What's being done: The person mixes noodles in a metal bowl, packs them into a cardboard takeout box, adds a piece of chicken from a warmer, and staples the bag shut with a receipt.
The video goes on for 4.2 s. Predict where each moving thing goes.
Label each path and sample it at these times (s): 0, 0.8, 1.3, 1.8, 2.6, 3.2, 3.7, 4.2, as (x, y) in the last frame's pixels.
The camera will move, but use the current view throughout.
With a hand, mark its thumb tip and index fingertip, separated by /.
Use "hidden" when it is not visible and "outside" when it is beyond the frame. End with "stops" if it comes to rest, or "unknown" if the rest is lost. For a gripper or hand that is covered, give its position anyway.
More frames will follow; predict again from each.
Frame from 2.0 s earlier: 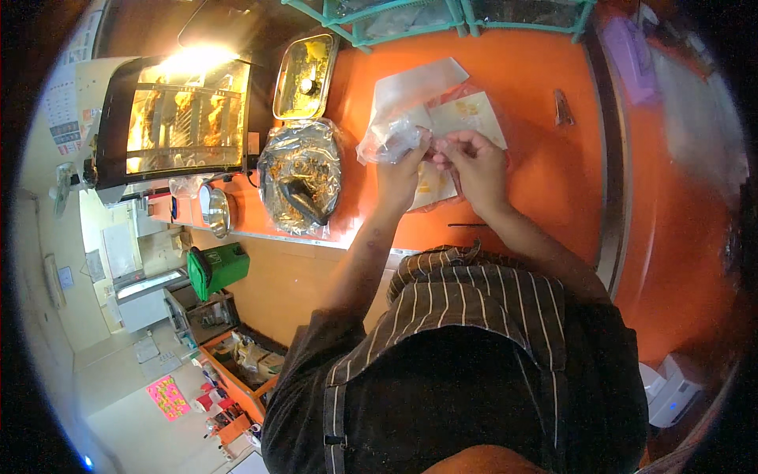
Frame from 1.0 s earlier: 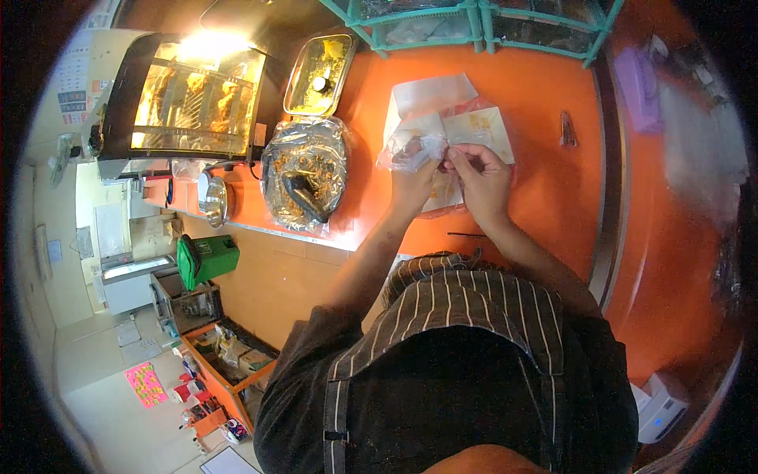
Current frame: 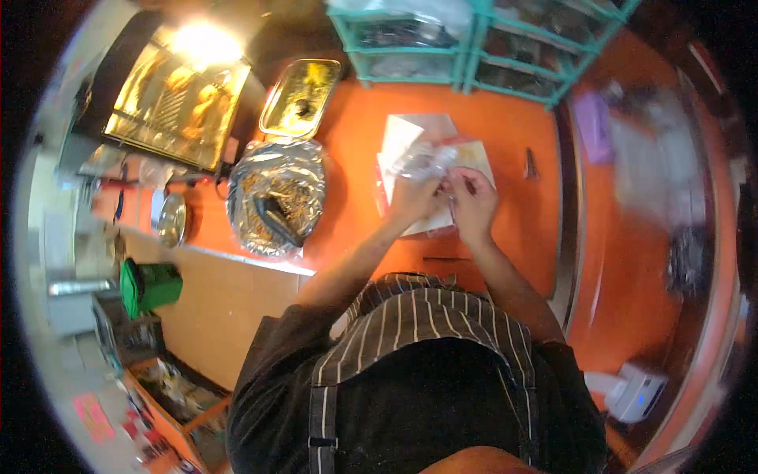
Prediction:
plastic bag of takeout boxes with receipt: (429, 172) (433, 171) (434, 172) (434, 170) (434, 173) (430, 180) (432, 180) (446, 172)
left hand: (450, 174)/(450, 164) (440, 174)/(441, 172) (444, 171)/(444, 170) (445, 168)/(444, 170) (444, 174)/(442, 172) (440, 182)/(447, 165) (433, 181)/(441, 165) (458, 139)/(464, 135)
right hand: (455, 176)/(454, 173) (448, 179)/(448, 176) (452, 181)/(456, 175) (450, 180)/(451, 176) (452, 179)/(452, 176) (462, 169)/(457, 170) (498, 222)/(503, 218) (452, 272)/(458, 269)

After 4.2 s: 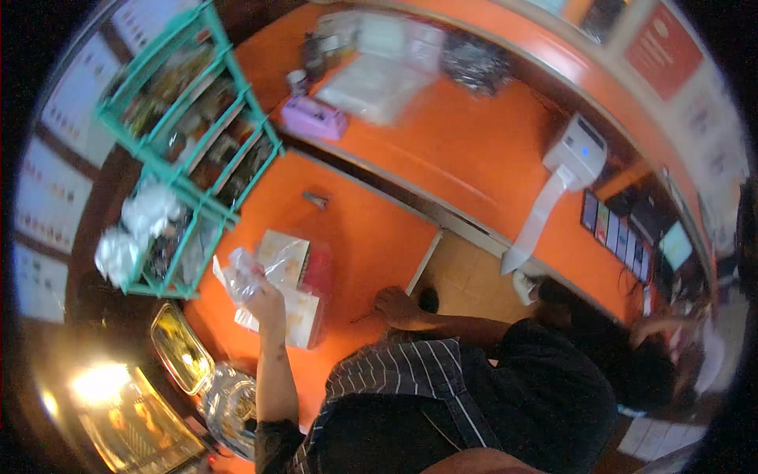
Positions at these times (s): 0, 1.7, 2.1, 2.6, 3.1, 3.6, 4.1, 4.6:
plastic bag of takeout boxes with receipt: (278, 287) (494, 136) stops
thin dark pen: (366, 315) (430, 198) (328, 272) (275, 263) (261, 230) (256, 270) (302, 312) (284, 293)
left hand: (251, 268)/(253, 258) (432, 171)/(431, 169) (283, 261)/(288, 251) (248, 331)/(254, 326) (234, 348)/(257, 366) (235, 336)/(252, 350) (220, 333)/(241, 339) (221, 336)/(244, 340)
right hand: (378, 313)/(378, 306) (453, 202)/(447, 204) (324, 287)/(328, 296) (251, 309)/(256, 316) (239, 250)/(234, 265) (230, 310)/(233, 321) (254, 387)/(253, 376) (249, 348)/(257, 352)

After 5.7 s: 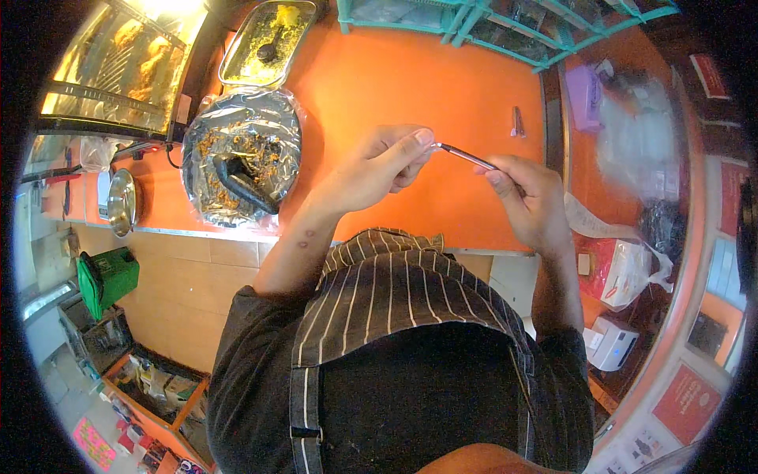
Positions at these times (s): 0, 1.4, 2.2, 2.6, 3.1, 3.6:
thin dark pen: (480, 162) (508, 214) (575, 131) (607, 72) (599, 66) hidden
left hand: (424, 130)/(412, 166) (471, 149)/(461, 165) (437, 167)/(429, 169) (447, 173)/(439, 173) (450, 175)/(442, 175) (449, 170)/(439, 168)
right hand: (488, 172)/(485, 167) (506, 215)/(493, 214) (570, 138)/(571, 133) (605, 71)/(606, 71) (595, 68)/(594, 68) (595, 90)/(603, 88)

